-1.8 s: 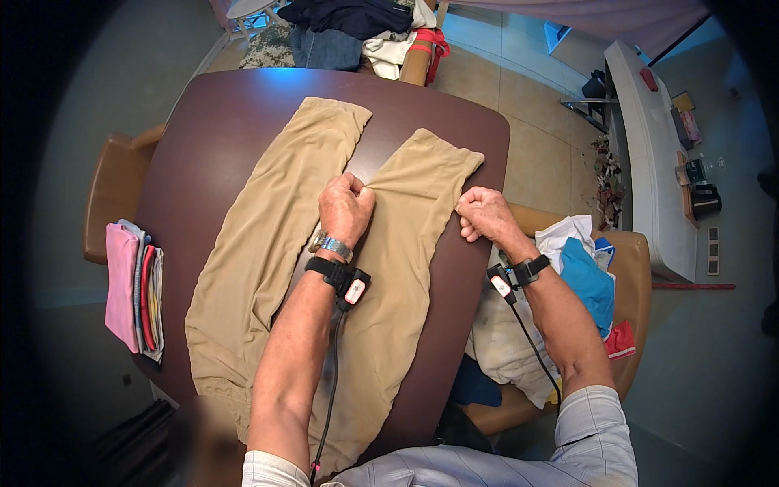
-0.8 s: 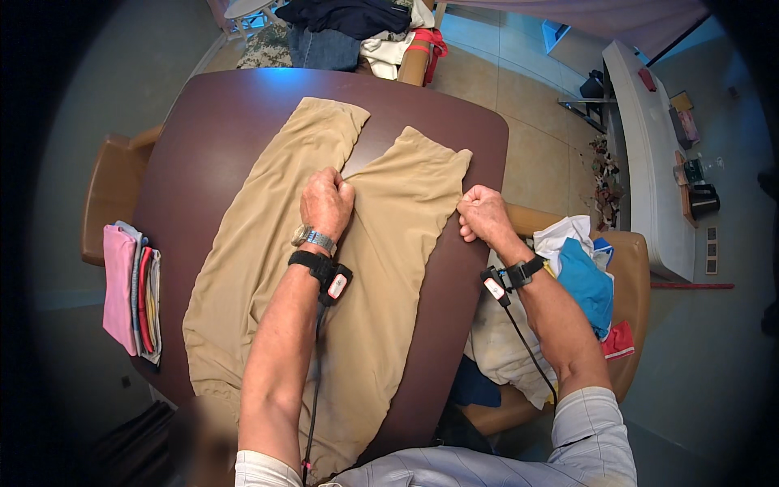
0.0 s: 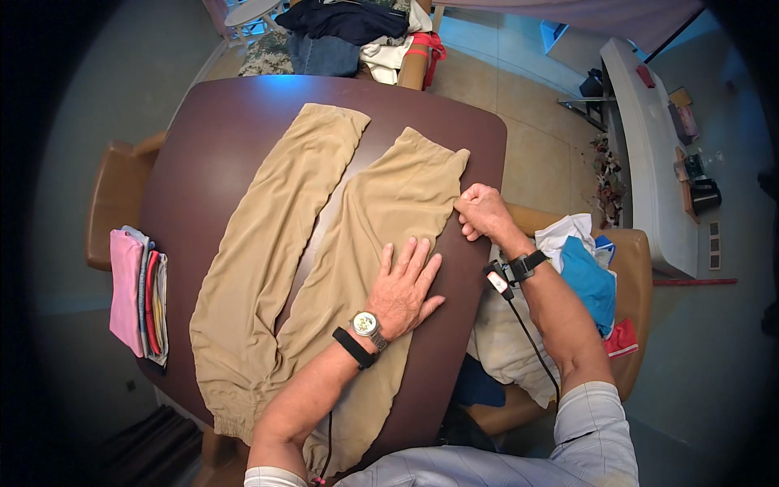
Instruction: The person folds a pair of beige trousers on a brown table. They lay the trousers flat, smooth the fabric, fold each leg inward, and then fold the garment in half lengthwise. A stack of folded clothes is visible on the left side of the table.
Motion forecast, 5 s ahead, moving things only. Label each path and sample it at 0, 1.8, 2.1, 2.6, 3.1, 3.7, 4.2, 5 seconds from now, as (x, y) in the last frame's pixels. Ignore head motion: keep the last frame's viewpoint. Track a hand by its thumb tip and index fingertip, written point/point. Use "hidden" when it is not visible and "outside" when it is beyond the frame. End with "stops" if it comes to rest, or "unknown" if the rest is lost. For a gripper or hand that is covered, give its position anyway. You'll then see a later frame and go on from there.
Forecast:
beige trousers: (329, 304) (324, 313) (325, 310) (317, 304) (311, 304) (311, 306) (299, 315) (339, 298)
left hand: (438, 298)/(436, 257) (413, 343)/(407, 327) (397, 355)/(393, 343) (407, 341)/(402, 307) (387, 307)/(377, 272) (382, 303)/(372, 270) (350, 280)/(341, 260) (315, 267)/(312, 266)
right hand: (458, 201)/(463, 206) (453, 135)/(462, 140) (457, 136)/(468, 139) (425, 143)/(429, 126) (434, 137)/(435, 133) (432, 117)/(435, 121) (423, 113)/(427, 110) (414, 108)/(429, 101)

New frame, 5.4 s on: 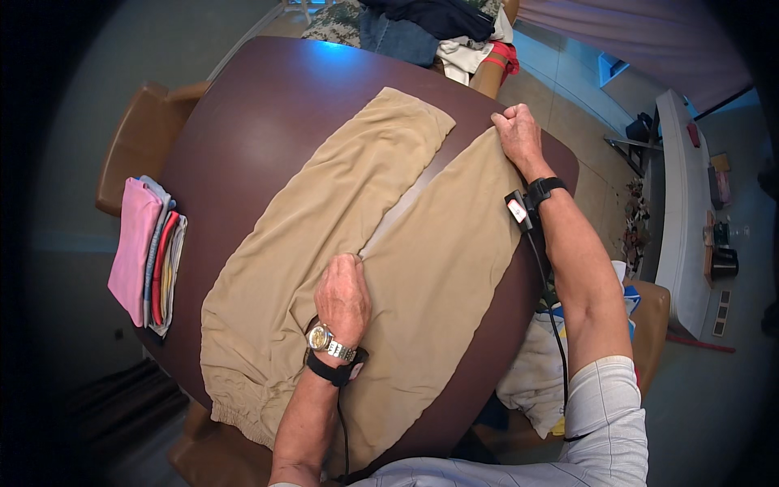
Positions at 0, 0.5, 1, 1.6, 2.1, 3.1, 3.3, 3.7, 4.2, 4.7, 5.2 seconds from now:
beige trousers: (377, 304) (372, 302) (345, 284) (351, 271) (360, 298) (333, 333) (329, 333) (335, 335) (340, 336) (340, 337) (313, 371)
left hand: (358, 265)/(355, 265) (354, 267)/(352, 258) (434, 302)/(431, 247) (430, 301)/(425, 241) (441, 386)/(453, 346) (429, 446)/(430, 421) (413, 444)/(406, 420) (413, 453)/(406, 432) (381, 428)/(363, 406) (359, 415)/(331, 394) (269, 435)/(265, 429)
right hand: (492, 117)/(506, 117) (481, 116)/(498, 117) (481, 127)/(490, 119) (523, 193)/(531, 163) (474, 263)/(476, 225) (454, 278)/(457, 243) (412, 358)/(406, 330) (429, 351)/(424, 324) (390, 350)/(378, 322) (412, 278)/(414, 238) (358, 399)/(351, 390)

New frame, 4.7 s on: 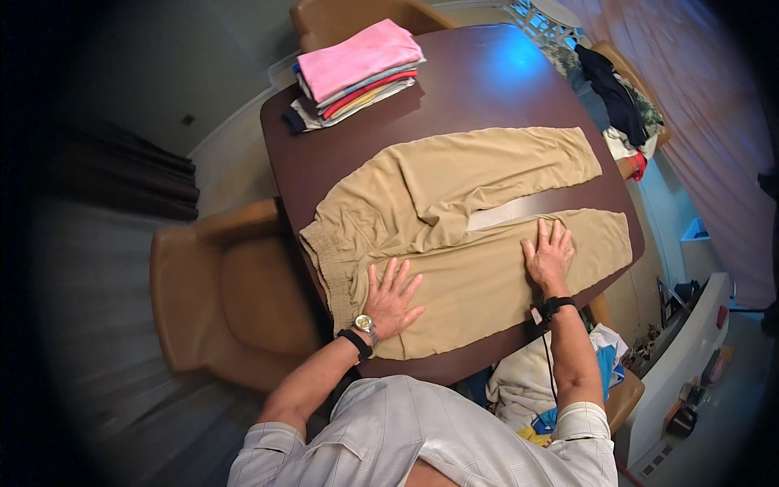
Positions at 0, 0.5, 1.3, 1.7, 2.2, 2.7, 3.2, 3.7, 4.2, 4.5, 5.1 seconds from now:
beige trousers: (455, 243) (436, 246) (438, 247) (437, 245) (436, 247) (452, 242) (466, 226) (469, 210) (473, 221) stops
left hand: (419, 310)/(418, 277) (326, 276)/(323, 270) (309, 221)/(309, 233) (317, 234)/(318, 231) (313, 236)/(315, 242) (361, 271)/(346, 237) (391, 274)/(369, 228) (383, 225)/(374, 190) (374, 205)/(373, 176) (348, 218)/(349, 201) (371, 251)/(372, 246)
right hand: (524, 243)/(542, 221) (443, 292)/(443, 282) (434, 321)/(438, 315) (434, 325)/(437, 318) (432, 326)/(434, 318) (491, 195)/(499, 177) (510, 166)/(529, 146) (499, 213)/(502, 196) (440, 321)/(444, 301) (398, 323)/(403, 297) (428, 289)/(424, 289)

